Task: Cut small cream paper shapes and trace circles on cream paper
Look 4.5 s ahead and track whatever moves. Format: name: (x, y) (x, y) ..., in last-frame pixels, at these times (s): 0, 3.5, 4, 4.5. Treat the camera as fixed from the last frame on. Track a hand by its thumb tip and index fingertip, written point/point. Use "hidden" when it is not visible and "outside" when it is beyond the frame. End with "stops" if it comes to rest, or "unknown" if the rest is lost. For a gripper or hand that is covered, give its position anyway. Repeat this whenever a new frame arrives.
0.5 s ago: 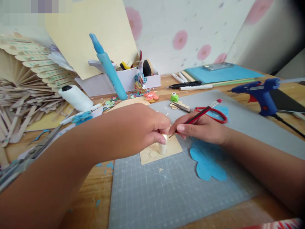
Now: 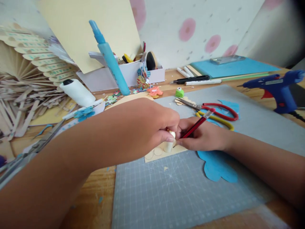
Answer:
red and black pencil: (195, 126) hidden hidden (227, 108)

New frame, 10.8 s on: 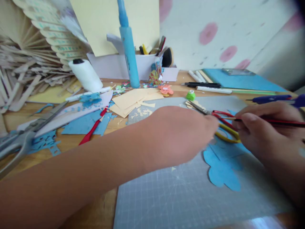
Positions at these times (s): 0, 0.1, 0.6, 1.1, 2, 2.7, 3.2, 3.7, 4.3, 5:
small white cylindrical tube: hidden (202, 117) (184, 103) (173, 94) stops
red and black pencil: (272, 123) (286, 116) (283, 107) (274, 112) (261, 120) stops
cream paper with traced circles: hidden (172, 144) (172, 144) (164, 142) (148, 79) (163, 109) (168, 115) (173, 120) (169, 124) (165, 126)
scissors with red and yellow handles: (218, 122) (218, 122) (218, 122) (218, 122) (218, 116) (247, 136) (254, 146) hidden (269, 148) (237, 151)
left hand: (195, 133)/(190, 131) (210, 108)/(199, 110) (176, 85)/(184, 68) (151, 147)/(149, 132) (146, 102)/(142, 86) (166, 126)/(159, 114) (166, 130)/(162, 112) (176, 139)/(174, 124) (172, 140)/(170, 126) (161, 141)/(164, 126)
right hand: (236, 117)/(246, 123) (242, 107)/(248, 113) (241, 99)/(243, 101) unknown

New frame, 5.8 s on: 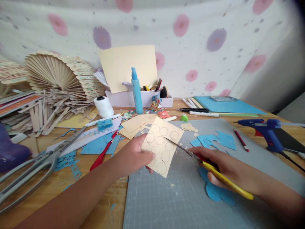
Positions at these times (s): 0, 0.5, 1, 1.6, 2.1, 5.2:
cream paper with traced circles: (162, 146) (164, 151) (163, 153) (163, 155) (163, 157) (165, 200)
scissors with red and yellow handles: (205, 165) (206, 169) (205, 170) (205, 174) (204, 174) (205, 184)
left hand: (156, 158)/(160, 146) (157, 163)/(163, 149) (156, 163)/(161, 152) (152, 166)/(156, 159) (162, 154)/(156, 160) (167, 184)/(169, 190)
right hand: (204, 175)/(185, 157) (198, 176)/(186, 164) (204, 187)/(188, 166) (197, 189)/(186, 173) (195, 195)/(192, 176) (185, 197)/(184, 183)

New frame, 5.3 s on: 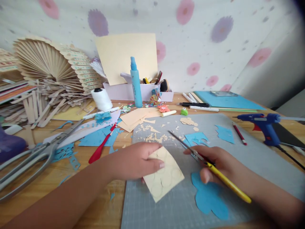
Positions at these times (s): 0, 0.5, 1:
cream paper with traced circles: (163, 174) (157, 135) (154, 128)
scissors with red and yellow handles: (208, 165) (210, 144) (182, 129)
left hand: (164, 164)/(164, 166) (156, 130)/(154, 128) (152, 125)/(153, 121)
right hand: (190, 174)/(183, 163) (200, 157)/(190, 145) (173, 134)/(164, 127)

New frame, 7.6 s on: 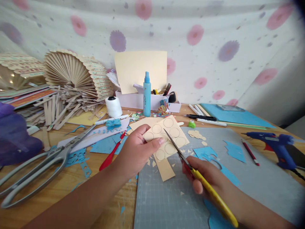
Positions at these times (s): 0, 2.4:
cream paper with traced circles: (166, 138) (160, 131)
right hand: (180, 179)/(192, 182) (191, 185)/(177, 179)

